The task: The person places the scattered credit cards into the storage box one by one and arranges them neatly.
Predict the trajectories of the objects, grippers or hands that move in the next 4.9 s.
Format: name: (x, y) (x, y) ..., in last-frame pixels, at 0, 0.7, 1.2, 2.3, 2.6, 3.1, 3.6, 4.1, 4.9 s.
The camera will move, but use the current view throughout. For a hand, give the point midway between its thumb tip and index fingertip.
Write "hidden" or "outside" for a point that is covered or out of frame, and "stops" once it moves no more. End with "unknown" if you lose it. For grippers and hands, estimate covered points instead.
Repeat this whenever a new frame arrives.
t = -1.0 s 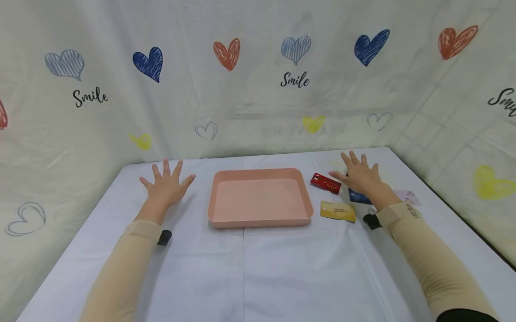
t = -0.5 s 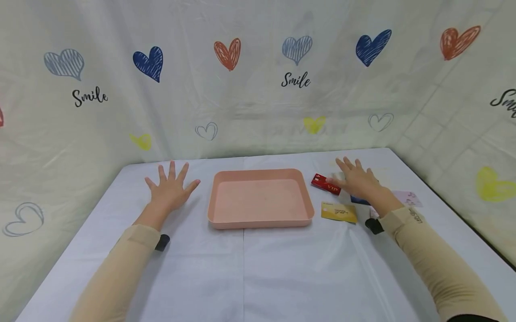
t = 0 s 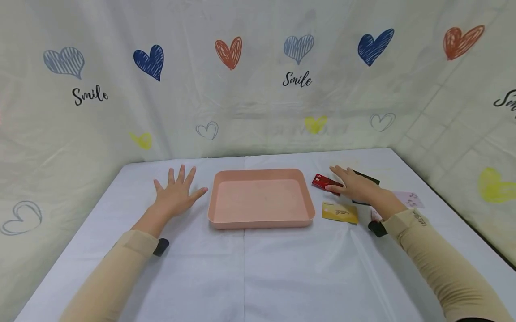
red VIP card: (326, 184) (326, 184) (326, 184) (326, 184) (326, 183) (327, 178) (326, 172) (319, 169) (300, 167)
left hand: (206, 177) (215, 189) (221, 196) unknown
right hand: (336, 178) (334, 182) (337, 183) (338, 186) (337, 185) (339, 182) (337, 175) (330, 171) (311, 170)

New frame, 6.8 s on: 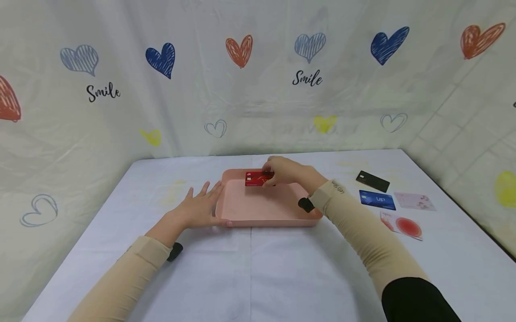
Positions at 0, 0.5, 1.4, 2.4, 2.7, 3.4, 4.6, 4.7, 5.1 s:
red VIP card: (259, 179) (251, 182) (243, 187) stops
right hand: (270, 181) (263, 185) (254, 190) (251, 190) (251, 191) (249, 189) (252, 177) (253, 177) (263, 179)

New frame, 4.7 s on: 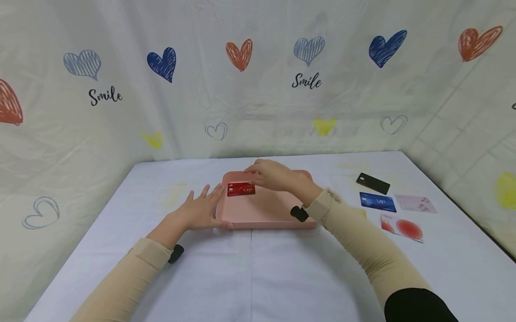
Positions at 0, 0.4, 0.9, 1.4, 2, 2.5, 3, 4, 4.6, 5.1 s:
gold VIP card: (361, 213) (361, 213) (361, 213) (361, 213) (361, 213) (361, 213) (361, 213) (346, 216) stops
right hand: (253, 179) (263, 181) (279, 184) (297, 183) (324, 188) (341, 196) (349, 210) (356, 218) (360, 220) (360, 220)

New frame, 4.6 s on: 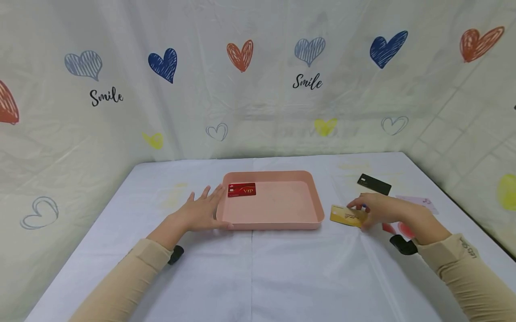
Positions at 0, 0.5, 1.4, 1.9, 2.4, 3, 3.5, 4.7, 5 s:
gold VIP card: (347, 216) (347, 216) (343, 195) (331, 188) (314, 184) (294, 183) (278, 186) (255, 196) (248, 197)
right hand: (361, 221) (362, 221) (358, 199) (344, 191) (327, 187) (308, 185) (292, 189) (269, 198) (265, 199)

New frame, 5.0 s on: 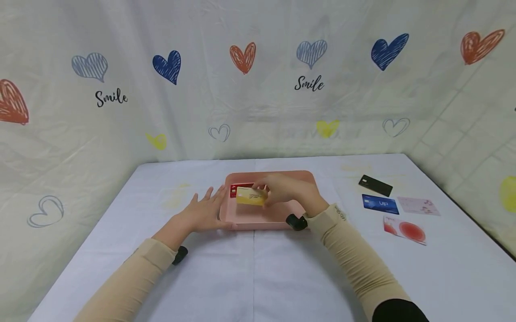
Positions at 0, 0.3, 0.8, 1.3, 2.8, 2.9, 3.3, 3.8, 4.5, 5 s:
gold VIP card: (251, 197) (247, 199) (245, 201) stops
right hand: (266, 200) (263, 205) (260, 203) (258, 205) (256, 207) (256, 207) (259, 202) (269, 193) (292, 184) (310, 176)

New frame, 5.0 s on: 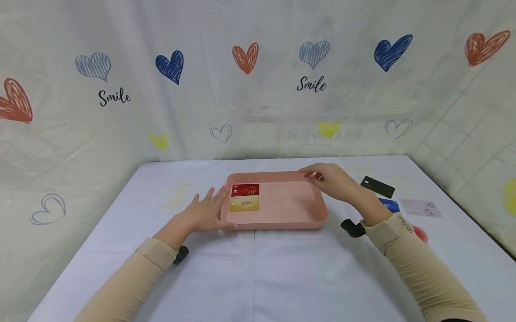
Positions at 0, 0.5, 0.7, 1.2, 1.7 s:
right hand: (312, 177) (331, 174) (338, 173) (359, 173) (376, 177)

